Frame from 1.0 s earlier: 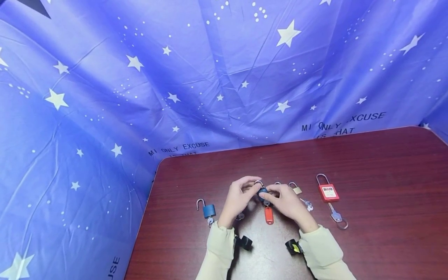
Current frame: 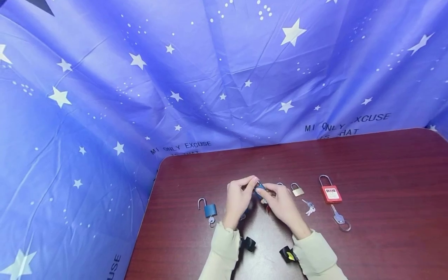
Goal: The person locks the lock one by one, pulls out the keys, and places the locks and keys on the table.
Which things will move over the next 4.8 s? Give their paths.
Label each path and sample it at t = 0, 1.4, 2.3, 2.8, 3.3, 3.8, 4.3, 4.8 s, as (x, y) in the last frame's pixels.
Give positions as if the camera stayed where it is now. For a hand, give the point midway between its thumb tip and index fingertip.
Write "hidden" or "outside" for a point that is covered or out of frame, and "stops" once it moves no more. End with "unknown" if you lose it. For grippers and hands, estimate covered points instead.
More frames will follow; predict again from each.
blue padlock: (260, 187) (254, 183) (251, 185) (257, 193) stops
key with red tag: (265, 203) (267, 199) (273, 210) (270, 214) (267, 212) (270, 217) hidden hidden
left hand: (263, 179) (261, 180) (257, 181) (264, 189) (265, 189) (266, 189) (247, 186) (235, 188)
right hand: (263, 190) (269, 195) (277, 206) (280, 210) (278, 212) (279, 209) (261, 200) (248, 202)

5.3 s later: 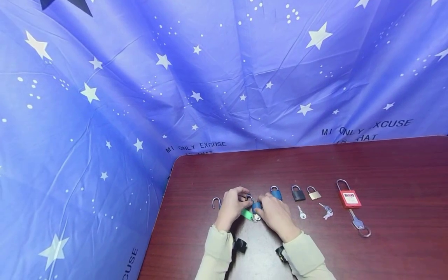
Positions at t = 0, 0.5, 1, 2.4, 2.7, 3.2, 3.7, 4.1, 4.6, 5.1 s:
blue padlock: (256, 205) (254, 205) (254, 201) (254, 192) (257, 192) (259, 192) (260, 189) (259, 188) (253, 188) (255, 185)
key with green tag: (251, 215) (249, 213) (246, 211) (266, 202) (272, 200) (274, 200) (274, 183) (273, 183) (271, 199) (270, 190)
left hand: (256, 198) (260, 194) (256, 188) (255, 181) (256, 185) (259, 189) (262, 185) (261, 184) (254, 181) (259, 184)
right hand: (263, 210) (262, 210) (261, 203) (260, 194) (262, 193) (264, 191) (265, 188) (263, 188) (264, 194) (264, 195)

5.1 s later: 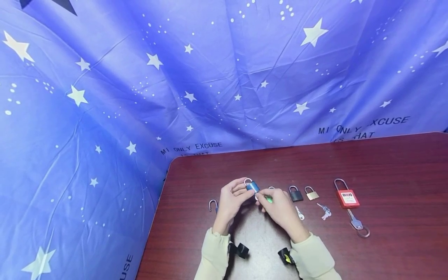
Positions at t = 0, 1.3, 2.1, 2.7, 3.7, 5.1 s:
blue padlock: (252, 187) (254, 184) (243, 186) (247, 191) stops
key with green tag: (265, 198) (268, 198) (255, 210) (253, 211) (255, 221) hidden
left hand: (255, 185) (256, 182) (247, 184) (253, 189) (251, 189) (219, 190)
right hand: (261, 197) (267, 197) (261, 211) (260, 213) (260, 214) (249, 212)

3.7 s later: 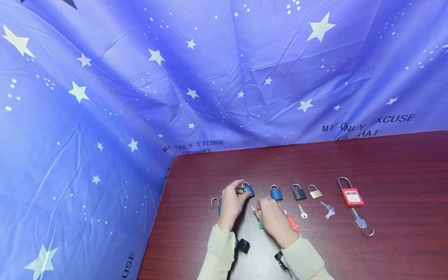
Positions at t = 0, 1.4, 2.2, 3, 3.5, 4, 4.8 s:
blue padlock: (218, 208) (218, 208) (229, 212) (232, 202) (237, 201) (241, 198) (246, 196)
silver key on ring: hidden (225, 222) (231, 224) (238, 216) (241, 211) (246, 210) (251, 209)
left hand: (253, 187) (221, 188) (239, 215) (244, 205) (237, 188) (241, 187) (242, 185)
right hand: (263, 212) (252, 210) (243, 217) (242, 203) (244, 198) (248, 194) (250, 195)

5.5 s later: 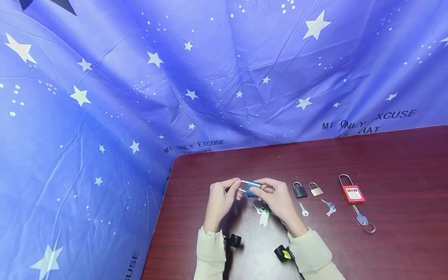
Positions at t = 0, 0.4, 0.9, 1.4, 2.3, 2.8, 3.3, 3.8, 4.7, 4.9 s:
blue padlock: (252, 189) (252, 189) (245, 187) (239, 191) (237, 186) (236, 182) (218, 178) (217, 182) (226, 195) (227, 195)
silver key on ring: hidden hidden (256, 191) (246, 201) (242, 197) (242, 197) (236, 204) (240, 215) stops
left hand: (247, 182) (251, 182) (241, 180) (240, 180) (240, 179) (236, 175) (219, 173) (220, 177) (230, 188) (232, 189)
right hand: (258, 187) (258, 187) (258, 189) (253, 201) (250, 200) (249, 202) (244, 209) (253, 220) stops

